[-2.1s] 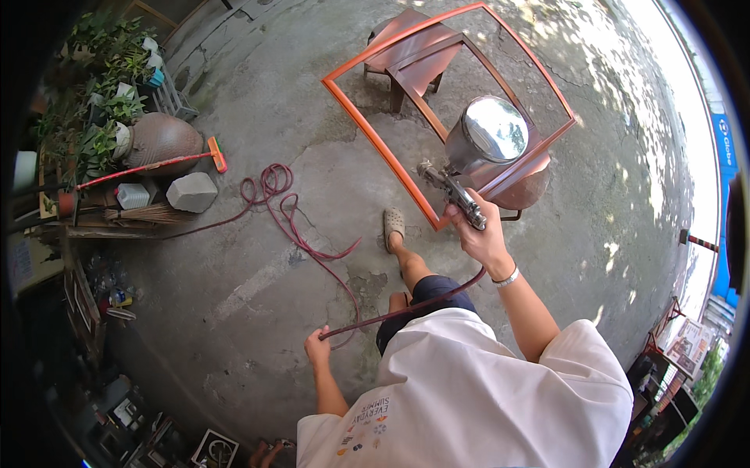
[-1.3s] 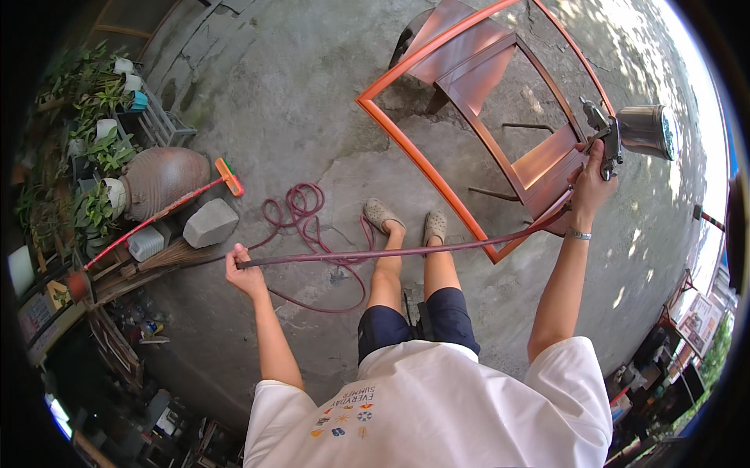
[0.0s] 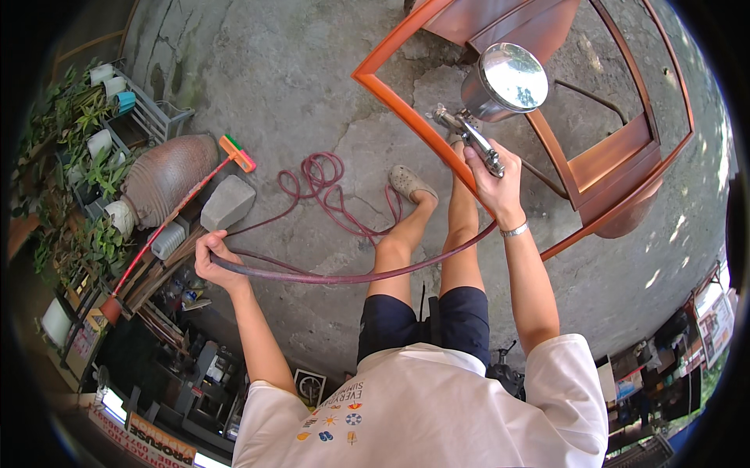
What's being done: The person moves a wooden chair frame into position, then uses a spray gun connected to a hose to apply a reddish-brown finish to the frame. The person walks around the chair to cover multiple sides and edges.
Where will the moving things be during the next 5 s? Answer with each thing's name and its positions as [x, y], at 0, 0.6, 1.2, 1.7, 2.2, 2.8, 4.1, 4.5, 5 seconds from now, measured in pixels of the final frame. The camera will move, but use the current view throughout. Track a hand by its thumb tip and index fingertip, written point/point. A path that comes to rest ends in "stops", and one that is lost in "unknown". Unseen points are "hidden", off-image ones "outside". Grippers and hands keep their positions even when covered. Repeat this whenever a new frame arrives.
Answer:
metal spray gun with paint cup: [482, 108] [572, 13] hidden hidden outside [555, 51] [583, 3] hidden hidden
long maroon air hose: [334, 280] [381, 219] [469, 137] [476, 100] [443, 155] [374, 253] [419, 222] [477, 155] [497, 116]
left hand: [210, 232]/[220, 234] [239, 188]/[240, 201] [331, 149]/[302, 180] [350, 141]/[321, 167] [284, 164]/[262, 201] [250, 232]/[242, 258] [277, 208]/[264, 240] [314, 176]/[293, 209] [351, 160]/[327, 188]
right hand: [466, 150]/[473, 150] [559, 37]/[557, 43] outside unknown

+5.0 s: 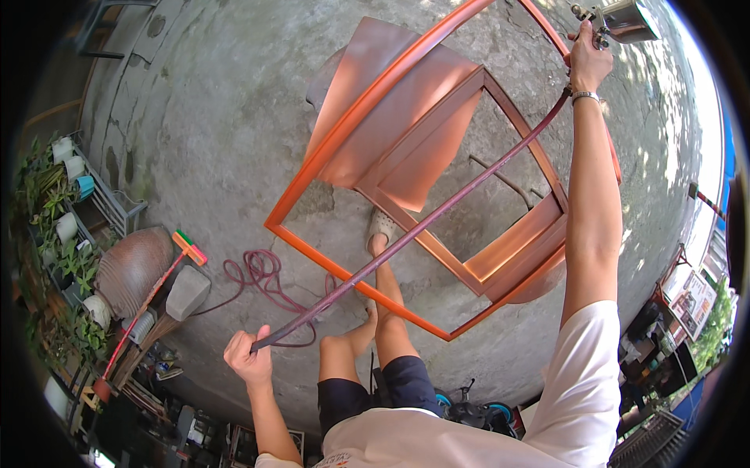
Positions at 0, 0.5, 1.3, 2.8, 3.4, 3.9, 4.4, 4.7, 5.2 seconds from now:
metal spray gun with paint cup: [607, 23] [515, 111] [314, 289] [553, 7] outside [501, 36] [349, 183] [280, 249] [287, 426]
long maroon air hose: [375, 264] [340, 336] [279, 404] [347, 285] [363, 263] [305, 329] [245, 370] [236, 383] [282, 354]
left hand: [266, 325]/[254, 345] [230, 345]/[226, 364] [205, 365]/[204, 381] [213, 300]/[204, 323] [228, 293]/[218, 317] [194, 309]/[188, 330] [168, 331]/[166, 346] [170, 333]/[167, 350] [229, 330]/[227, 326]
right hand: [584, 24]/[574, 40] [492, 142]/[486, 148] [314, 331]/[322, 325] [535, 19]/[537, 45] outside/[568, 14] [474, 70]/[486, 91] [334, 226]/[355, 231] [280, 290]/[298, 289] [274, 445]/[284, 439]

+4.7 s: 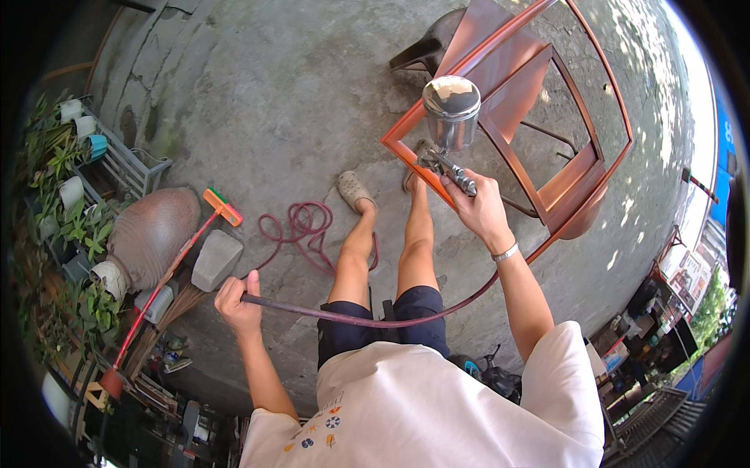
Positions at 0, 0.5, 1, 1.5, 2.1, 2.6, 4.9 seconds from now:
metal spray gun with paint cup: [446, 140] [519, 291] [564, 394] [537, 427] [537, 419] [551, 413] [495, 370]
long maroon air hose: [352, 321] [357, 304] [358, 287] [392, 305] [462, 434] [460, 444] [352, 396]
left hand: [253, 269]/[244, 294] [296, 281]/[292, 278] [321, 238]/[313, 232] [355, 284]/[356, 274] [330, 287]/[325, 278] [497, 418]/[510, 390] [428, 385]/[420, 385]
right hand: [445, 180]/[455, 183] [478, 349]/[492, 332] [523, 418]/[526, 400] [515, 435]/[514, 423] [518, 426]/[516, 416] [512, 427]/[521, 416] outside

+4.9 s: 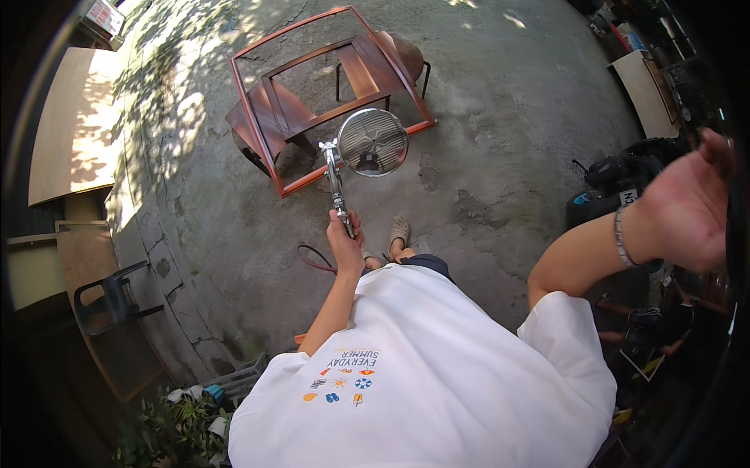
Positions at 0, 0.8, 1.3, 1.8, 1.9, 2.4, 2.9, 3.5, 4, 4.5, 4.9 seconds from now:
metal spray gun with paint cup: [349, 158] [490, 102] [513, 89] [546, 97] [544, 105] [494, 134] [458, 219] [423, 241] [480, 184] [486, 160] [449, 160]
long maroon air hose: [314, 262] [434, 219] [405, 230] [433, 234] [428, 237] [393, 261] [326, 298] [280, 290] [335, 269] [363, 243] [346, 245]
left hand: [331, 210]/[357, 220] [440, 170]/[464, 153] [491, 208]/[486, 197] [389, 242]/[381, 237] [380, 246]/[371, 241] [345, 268]/[334, 265] [266, 283]/[258, 282] [224, 232]/[218, 241] [289, 242]/[277, 245] [317, 233]/[310, 232] [300, 225]/[289, 226]
right hand: [696, 175]/[667, 111] [463, 131]/[462, 123] [491, 118]/[487, 114] [533, 127]/[517, 129] [530, 132]/[514, 135] [471, 166]/[460, 164] [418, 238]/[423, 228] [396, 250]/[392, 248] [461, 190]/[457, 197] [474, 159]/[471, 165] [438, 165]/[438, 169]

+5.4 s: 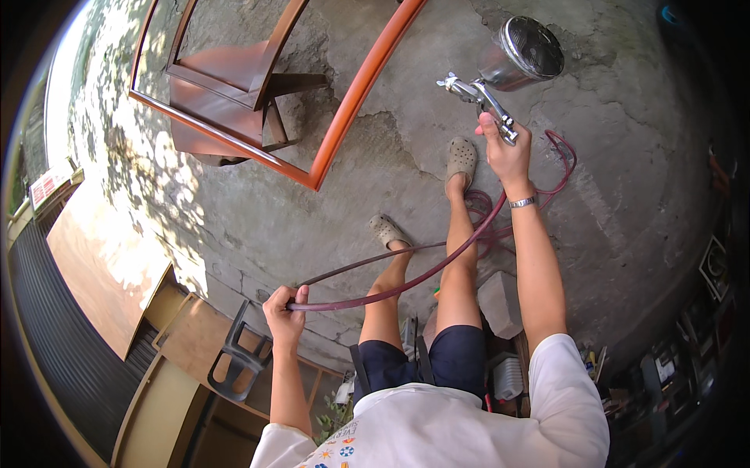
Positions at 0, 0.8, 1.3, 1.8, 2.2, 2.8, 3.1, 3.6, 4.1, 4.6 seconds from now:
metal spray gun with paint cup: [495, 80] [402, 207] [370, 225] [467, 74] outside outside outside [524, 20] [454, 126] [385, 217]
long maroon air hose: [393, 292] [348, 343] [354, 351] [401, 303] [450, 248] [490, 189] [473, 173] [429, 267] [378, 334] [356, 357]
left hand: [306, 286]/[295, 300] [293, 312]/[284, 325] [300, 311]/[292, 324] [323, 289]/[312, 305] [358, 255]/[341, 274] [396, 227]/[378, 248] [376, 232]/[360, 254] [333, 280]/[321, 299] [303, 318]/[296, 334] [300, 327]/[293, 343]
right hand: [480, 114]/[480, 122] [395, 242]/[404, 237] [378, 259]/[387, 249] [462, 109]/[466, 118] [515, 19]/[510, 30] outside outside [510, 40]/[501, 52] [438, 162]/[441, 167] [384, 249]/[392, 243]

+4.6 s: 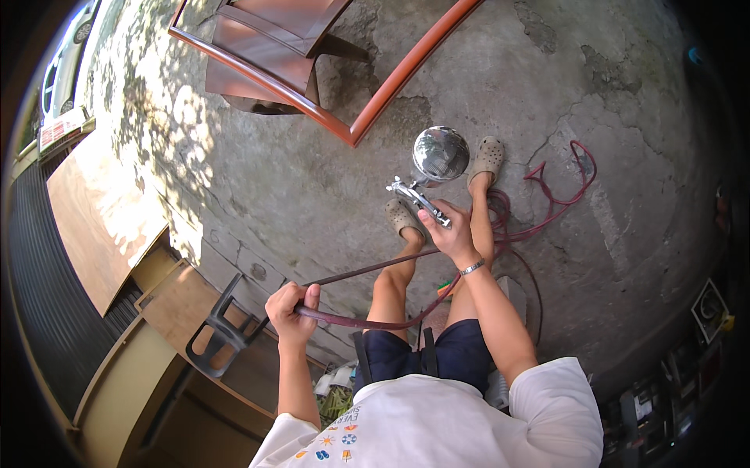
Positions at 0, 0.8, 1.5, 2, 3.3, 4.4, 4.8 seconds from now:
metal spray gun with paint cup: [427, 180] [586, 1] outside [542, 59] [475, 80] hidden outside
long maroon air hose: [375, 325] [505, 227] [527, 228] [439, 297] [385, 336] [538, 140] [516, 198]
left hand: [317, 282]/[305, 300] [408, 228]/[389, 248] [413, 212]/[394, 235] [331, 261]/[318, 281] [311, 271]/[299, 291] [406, 148]/[379, 174] [373, 172]/[349, 201]
right hand: [421, 211]/[427, 209] [577, 14]/[571, 27] [596, 6]/[590, 20] [528, 91]/[527, 106] [462, 124]/[475, 133] unknown

